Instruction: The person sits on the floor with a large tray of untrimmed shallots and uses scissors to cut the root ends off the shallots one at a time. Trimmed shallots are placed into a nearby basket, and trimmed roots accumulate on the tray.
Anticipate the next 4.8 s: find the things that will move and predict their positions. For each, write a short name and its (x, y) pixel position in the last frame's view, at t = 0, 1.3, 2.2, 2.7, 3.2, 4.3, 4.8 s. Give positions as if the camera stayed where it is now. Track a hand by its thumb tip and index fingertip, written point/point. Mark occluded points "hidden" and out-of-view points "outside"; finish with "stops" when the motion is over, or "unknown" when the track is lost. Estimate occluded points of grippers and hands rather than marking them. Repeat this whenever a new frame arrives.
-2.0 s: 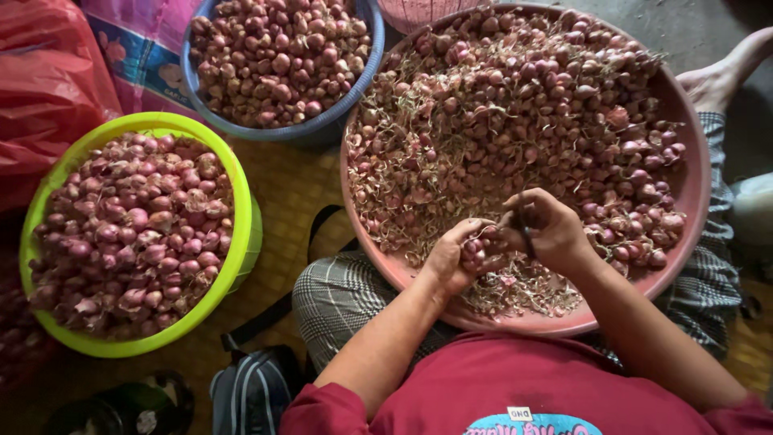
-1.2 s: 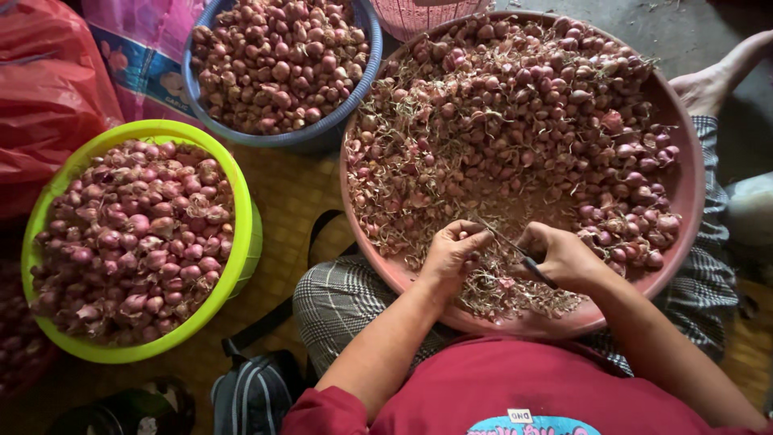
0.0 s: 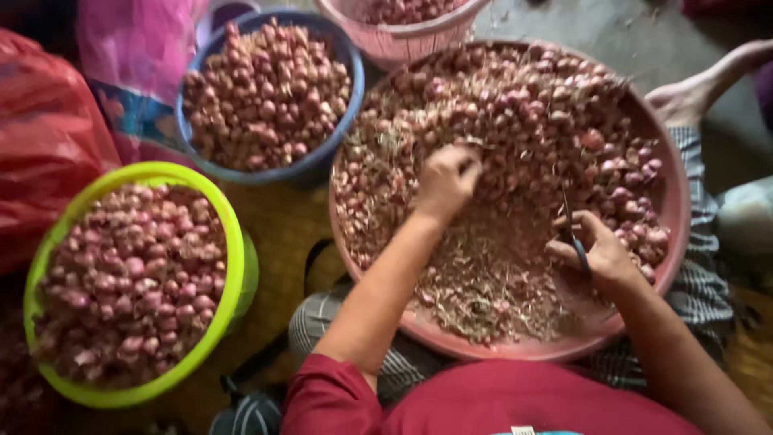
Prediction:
black-handled scissors: (574, 234) (514, 252) (504, 193) (515, 219) (521, 225) (516, 260) (502, 181)
handful of small shallots: hidden (472, 236) (463, 247) (482, 239) (487, 242) (478, 259) (466, 246)
left hand: (481, 164)/(477, 160) (465, 232)/(464, 224) (461, 236)/(463, 232) (481, 238)/(484, 227) (475, 237)/(483, 232) (487, 249)/(483, 245) (461, 235)/(463, 229)
right hand: (547, 247)/(555, 225) (502, 279)/(516, 252) (525, 203)/(518, 183) (494, 238)/(500, 214) (499, 241)/(509, 214) (509, 284)/(520, 264) (504, 196)/(513, 174)

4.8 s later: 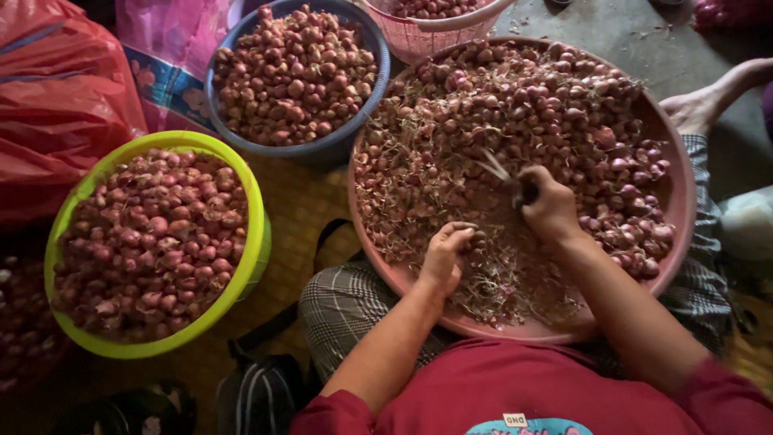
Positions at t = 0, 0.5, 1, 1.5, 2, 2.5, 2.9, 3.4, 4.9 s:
black-handled scissors: (511, 181) (506, 228) (529, 262) (514, 261) (508, 249) (539, 188) (515, 228) (529, 230) (518, 236)
handful of small shallots: (472, 242) (477, 237) (481, 245) (476, 243) (484, 244) (475, 246) (497, 239) (492, 248) (486, 253)
left hand: (468, 231)/(470, 225) (473, 230)/(473, 222) (485, 238)/(482, 231) (475, 230)/(476, 218) (480, 234)/(480, 227) (467, 228)/(467, 236) (490, 240)/(493, 234) stops
right hand: (512, 196)/(522, 174) (496, 257)/(514, 226) (512, 270)/(522, 256) (501, 279)/(514, 255) (499, 274)/(517, 254) (551, 205)/(556, 183) (504, 242)/(512, 219) (508, 241)/(510, 217) (499, 250)/(507, 219)

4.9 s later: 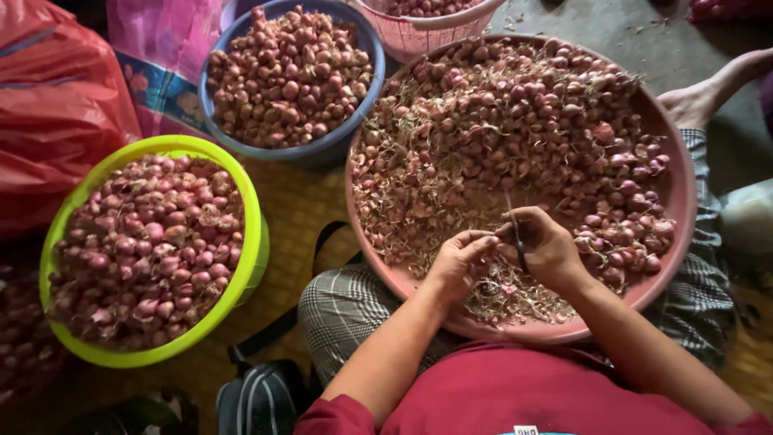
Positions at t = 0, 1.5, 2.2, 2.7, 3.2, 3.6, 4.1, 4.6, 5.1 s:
black-handled scissors: (517, 234) (509, 248) (510, 203) (499, 227) (512, 227) (508, 227) (518, 225) (536, 202) (522, 235)
handful of small shallots: (486, 251) (476, 245) (476, 245) (476, 246) (479, 242) (479, 237) (490, 237) (483, 223) (484, 232)
left hand: (488, 238)/(492, 235) (473, 231)/(476, 235) (468, 230)/(471, 229) (473, 232)/(473, 234) (481, 231)/(485, 231) (486, 232)/(487, 233) (498, 235)/(500, 237) (495, 219)/(495, 218) (496, 226)/(492, 221)
right hand: (498, 249)/(506, 217) (513, 273)/(523, 251) (505, 219)/(511, 202) (482, 242)/(493, 217) (496, 225)/(503, 208) (492, 223)/(502, 207) (502, 223)/(509, 202) (515, 229)/(534, 200) (516, 260)/(529, 240)

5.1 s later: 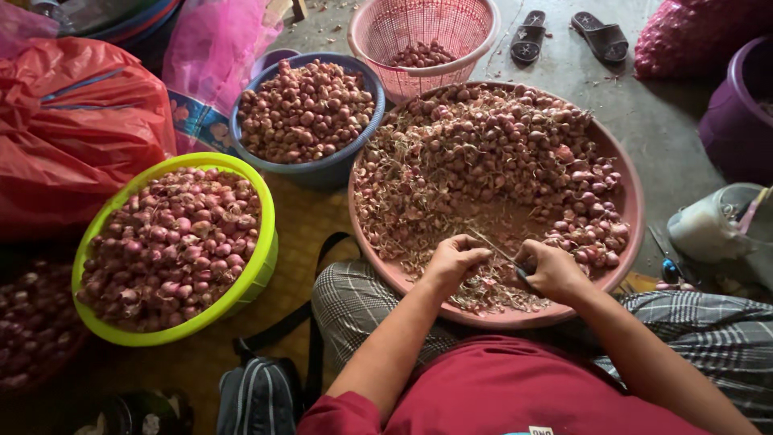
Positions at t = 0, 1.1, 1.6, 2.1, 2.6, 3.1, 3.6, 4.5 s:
black-handled scissors: (510, 259) (515, 251) (567, 230) (485, 251) (549, 245) (529, 257) (516, 248) (502, 280)
handful of small shallots: (476, 257) (439, 253) hidden hidden hidden hidden hidden hidden
handful of small shallots: hidden hidden hidden hidden hidden (502, 257) (450, 244) (468, 260)
left hand: (487, 251)/(484, 247) (417, 227)/(444, 226) (415, 122)/(409, 112) (485, 255)/(477, 228) (486, 323)/(498, 285) (496, 275)/(495, 254) (452, 234)/(448, 231) (466, 250)/(462, 248)
right hand: (505, 281)/(517, 264) (498, 256)/(502, 233) (541, 236)/(551, 221) (491, 262)/(507, 236) (552, 271)/(554, 244) (510, 257)/(517, 240) (500, 259)/(514, 235) (489, 291)/(497, 274)

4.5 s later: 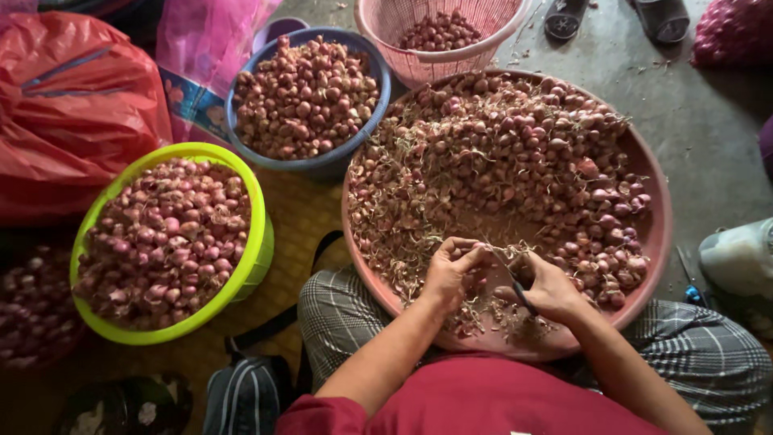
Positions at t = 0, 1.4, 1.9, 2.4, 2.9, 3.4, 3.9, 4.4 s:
black-handled scissors: (513, 280) (507, 274) (520, 263) (515, 274) (528, 278) (517, 243) (527, 239) (534, 274)
handful of small shallots: (478, 257) (474, 278) (471, 266) (467, 254) (474, 264) (469, 273) (441, 265) (460, 276)
left hand: (477, 247)/(474, 243) (478, 268)/(462, 249) (482, 288)/(480, 276) (469, 243)/(463, 236) (477, 253)/(472, 243) (474, 249)/(472, 254) (442, 232)/(445, 237) (468, 256)/(471, 259)
right hand: (497, 292)/(509, 273) (510, 300)/(523, 282) (517, 291)/(530, 265) (510, 296)/(517, 273) (519, 280)/(526, 266) (531, 252)/(531, 236) (539, 259)/(536, 234) (517, 276)/(523, 252)

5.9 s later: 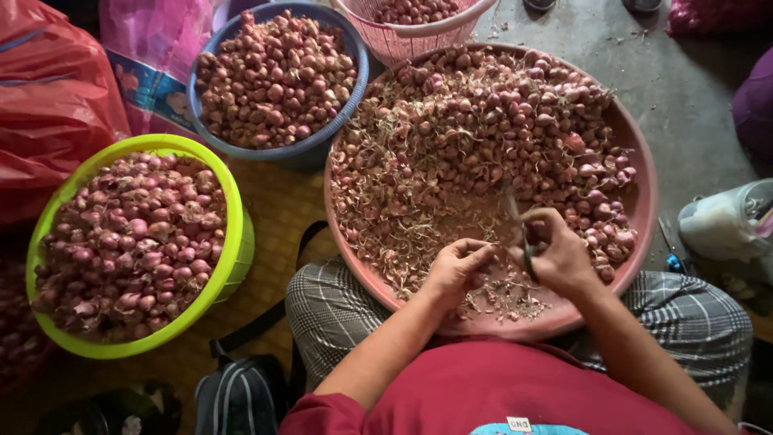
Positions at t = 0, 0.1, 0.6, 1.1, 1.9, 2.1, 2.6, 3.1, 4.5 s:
black-handled scissors: (521, 233) (518, 252) (517, 264) (516, 245) (507, 236) (506, 231) (506, 227) (502, 238) (568, 205)
handful of small shallots: (483, 261) (476, 253) (475, 266) (469, 260) (486, 249) (487, 246) (480, 246) (450, 228) hidden
left hand: (486, 247)/(488, 247) (480, 242)/(480, 242) (484, 255)/(483, 252) (474, 248)/(479, 250) (483, 241)/(486, 242) (484, 242)/(484, 243) (479, 235)/(480, 234) (472, 223)/(473, 221) (474, 289)/(481, 257)
right hand: (510, 257)/(523, 228) (510, 279)/(526, 247) (520, 284)/(529, 267) (534, 254)/(533, 238) (490, 249)/(499, 225) (490, 248)/(498, 225) (492, 239)/(504, 213) (509, 262)/(517, 239) (555, 223)/(567, 202)

